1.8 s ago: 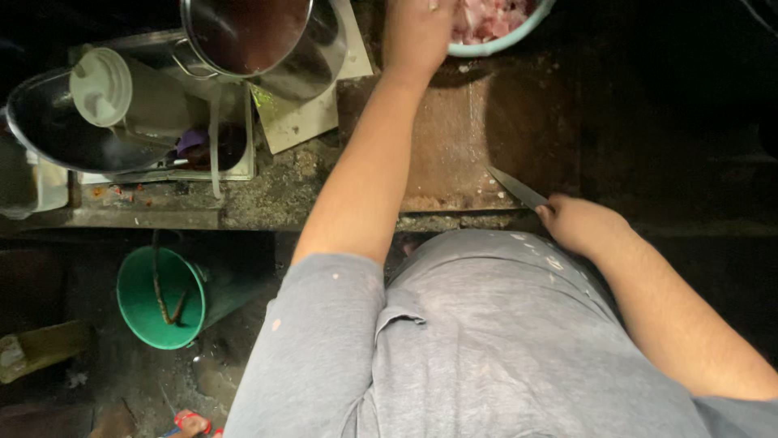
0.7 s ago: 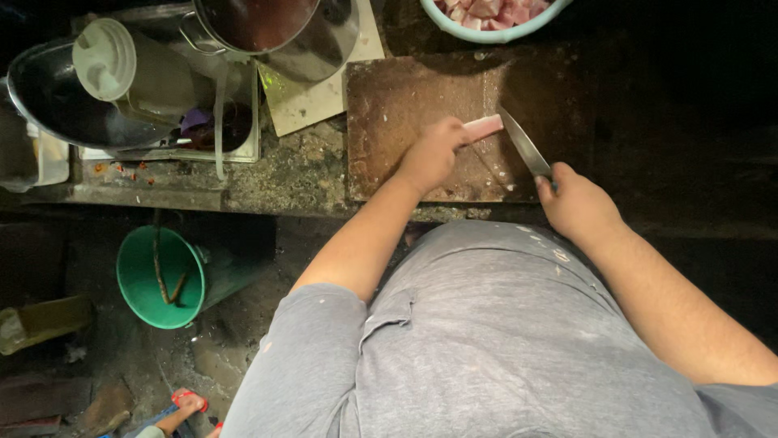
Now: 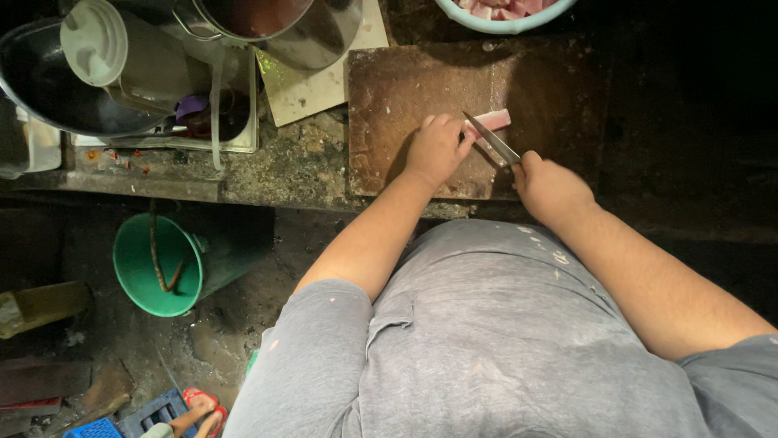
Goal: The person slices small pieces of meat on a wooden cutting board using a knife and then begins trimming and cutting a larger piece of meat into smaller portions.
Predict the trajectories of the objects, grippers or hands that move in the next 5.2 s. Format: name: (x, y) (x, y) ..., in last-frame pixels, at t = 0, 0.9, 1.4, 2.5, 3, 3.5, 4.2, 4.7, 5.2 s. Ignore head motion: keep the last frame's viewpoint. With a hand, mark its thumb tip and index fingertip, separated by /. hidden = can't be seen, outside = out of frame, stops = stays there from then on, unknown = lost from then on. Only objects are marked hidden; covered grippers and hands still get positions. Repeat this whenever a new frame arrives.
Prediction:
kitchen knife with blue handle: (502, 148) (504, 163) (552, 171) (497, 148) (520, 183) (540, 166) (510, 162) (477, 132) (526, 194)
left hand: (473, 136)/(464, 133) (464, 128)/(461, 130) (493, 132)/(501, 115) (477, 140)/(465, 140) (458, 135)/(467, 126) (486, 141)/(490, 122) (475, 146)/(468, 142) (474, 144)/(470, 143) (462, 139)/(467, 119)
right hand: (516, 169)/(531, 175) (517, 180)/(526, 182) (559, 193)/(570, 200) (509, 165)/(519, 171) (534, 200)/(544, 205) (548, 188)/(560, 195) (520, 185)/(535, 190) (490, 153)/(499, 156) (536, 206)/(550, 209)

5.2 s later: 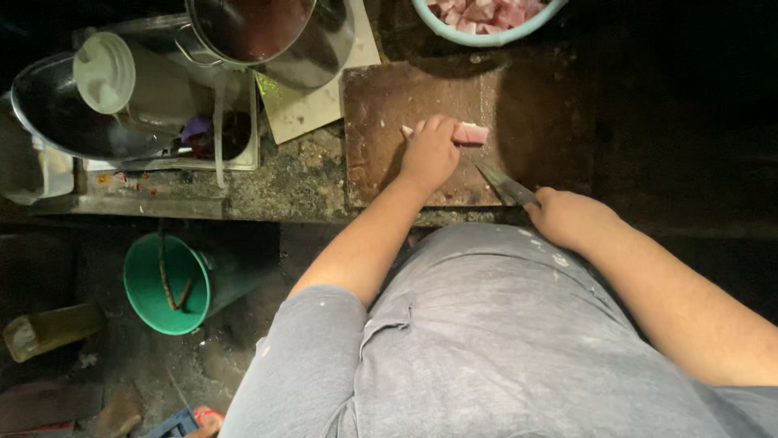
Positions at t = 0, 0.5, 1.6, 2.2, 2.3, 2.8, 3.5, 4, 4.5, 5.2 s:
kitchen knife with blue handle: (517, 192) (525, 177) (499, 162) (509, 187) (514, 193) (503, 162) (496, 155) (516, 164) (495, 150) (524, 189)
left hand: (452, 143)/(456, 122) (456, 144)/(463, 139) (468, 146)/(456, 148) (447, 143)/(454, 127) (445, 141)/(452, 130) (475, 152)/(462, 138) (469, 150)/(461, 136) (485, 154)/(474, 142) (480, 150)/(475, 144) (433, 138)/(440, 118)
right hand: (527, 204)/(542, 206) (536, 196)/(552, 202) (510, 182)/(525, 190) (520, 200)/(534, 204) (526, 209)/(542, 214) (518, 185)/(533, 193) (507, 177)/(514, 179) (528, 185)/(541, 193) (506, 169)/(518, 173) (533, 202)/(547, 206)

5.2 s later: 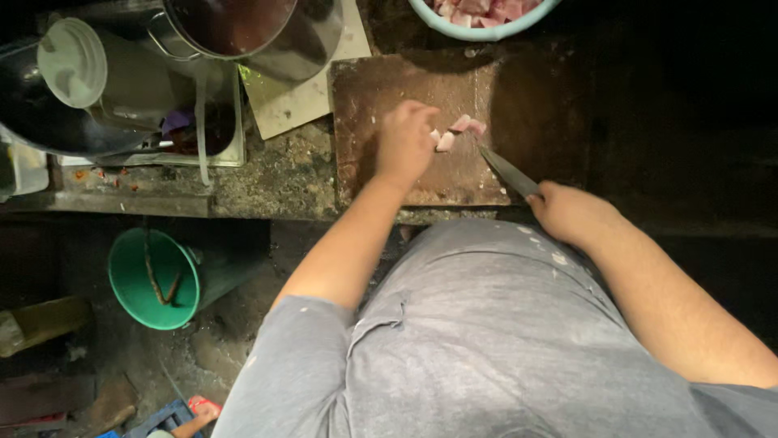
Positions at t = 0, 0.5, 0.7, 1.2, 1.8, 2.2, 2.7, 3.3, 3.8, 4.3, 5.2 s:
kitchen knife with blue handle: (519, 183) (531, 184) (532, 183) (533, 182) (532, 179) (538, 175) (557, 186) (530, 172) (536, 177) (542, 170) (534, 142)
small pink strip of meat: (467, 125) (470, 111) (479, 105) (475, 112) outside hidden hidden hidden hidden hidden hidden
large chunk of pork with white fat: hidden hidden hidden hidden hidden hidden outside outside outside outside (463, 130)
left hand: (428, 130)/(435, 111) (463, 113)/(464, 105) (487, 131)/(490, 101) (468, 117)/(480, 109) outside (352, 14)/outside (306, 1)/outside outside outside outside (448, 127)/(439, 99)
right hand: (528, 195)/(542, 199) (542, 201)/(556, 205) (541, 199)/(556, 203) (545, 199)/(557, 202) (544, 195)/(555, 195) (547, 194)/(561, 195) (566, 205)/(580, 208) (541, 194)/(556, 193) (547, 198)/(561, 197) (551, 193)/(567, 193) (535, 173)/(549, 153)

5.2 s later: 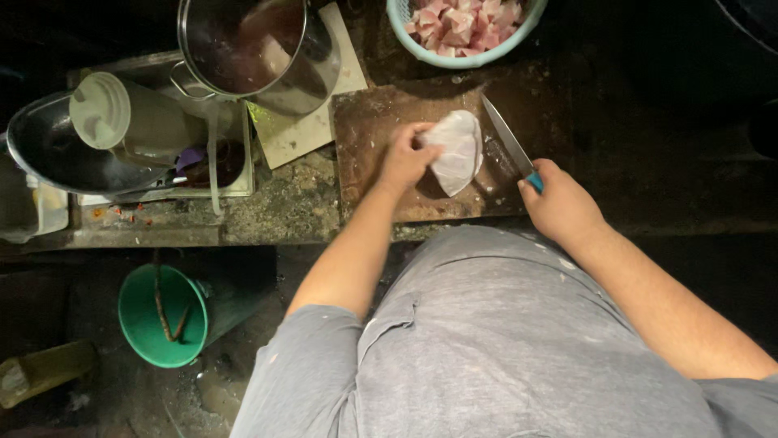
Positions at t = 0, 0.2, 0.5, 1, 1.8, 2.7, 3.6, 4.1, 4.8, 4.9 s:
kitchen knife with blue handle: (518, 156) (518, 156) (514, 155) (512, 151) (510, 165) (507, 169) (504, 171) stops
large chunk of pork with white fat: (452, 151) (447, 151) (456, 142) (446, 150) (449, 149) (442, 150) (438, 151) (422, 151) (423, 170) (422, 169)
left hand: (438, 149)/(428, 125) (435, 148)/(424, 119) (473, 162)/(474, 132) (463, 156)/(454, 116) (460, 161)/(450, 124) (453, 172)/(451, 132) (447, 174)/(431, 120) (399, 159)/(397, 134) (436, 171)/(420, 143) (433, 171)/(422, 146)
right hand: (521, 184)/(533, 165) (521, 184)/(532, 166) (517, 185)/(528, 165) (514, 184)/(525, 165) (512, 188)/(521, 171) (512, 193)/(522, 174) (511, 196)/(519, 178) stops

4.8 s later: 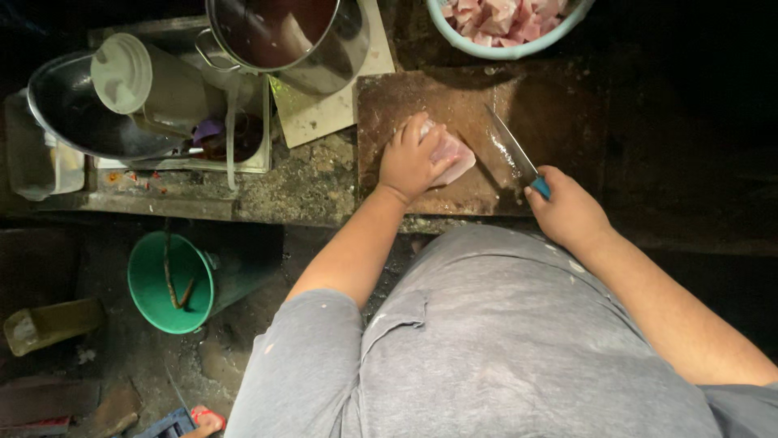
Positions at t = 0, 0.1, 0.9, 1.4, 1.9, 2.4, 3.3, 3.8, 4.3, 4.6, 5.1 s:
kitchen knife with blue handle: (524, 165) (522, 165) (521, 164) (522, 162) (528, 157) (528, 155) (532, 153) (524, 154) (517, 165) (510, 169) (495, 160)
large chunk of pork with white fat: (442, 153) (441, 153) (436, 142) (460, 140) (465, 129) (461, 139) (482, 142) (509, 116) (499, 121) stops
left hand: (455, 156)/(442, 125) (452, 155)/(442, 128) (454, 151)/(415, 111) (469, 166)/(459, 108) (474, 159)/(460, 106) (465, 125)/(440, 96) (452, 133)/(447, 141) (474, 125)/(477, 127) (463, 149)/(466, 146) (468, 153)/(466, 153) (463, 152)/(459, 148)
right hand: (527, 189)/(536, 172) (525, 190)/(536, 171) (525, 188)/(534, 172) (524, 187)/(533, 171) (527, 184)/(537, 167) (528, 185)/(537, 168) (529, 178)/(540, 162) (524, 181)/(534, 165) (521, 185)/(532, 174) (520, 189)/(533, 188) (504, 177)/(516, 180)

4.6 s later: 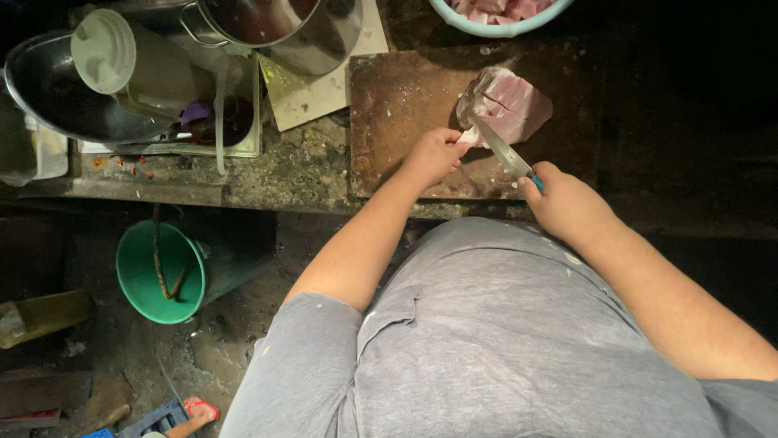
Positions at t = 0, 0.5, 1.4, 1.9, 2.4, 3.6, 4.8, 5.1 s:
kitchen knife with blue handle: (512, 161) (497, 151) (508, 175) (486, 160) (485, 163) (473, 155) (501, 180) (529, 192)
large chunk of pork with white fat: (504, 108) (507, 110) (503, 121) (501, 124) (509, 115) (504, 124) (500, 122) (517, 116)
left hand: (468, 143)/(466, 143) (464, 142)/(460, 138) (460, 144)/(457, 141) (448, 149)/(444, 142) (457, 158)/(451, 152) (460, 177)/(453, 179) (458, 168)/(452, 172) (444, 157)/(440, 157)
right hand: (521, 181)/(535, 180) (505, 168)/(518, 172) (514, 184)/(513, 194) (493, 174)/(497, 180) (499, 187)/(511, 182) (486, 177)/(500, 177) (518, 198)/(529, 194) (543, 211)/(557, 209)

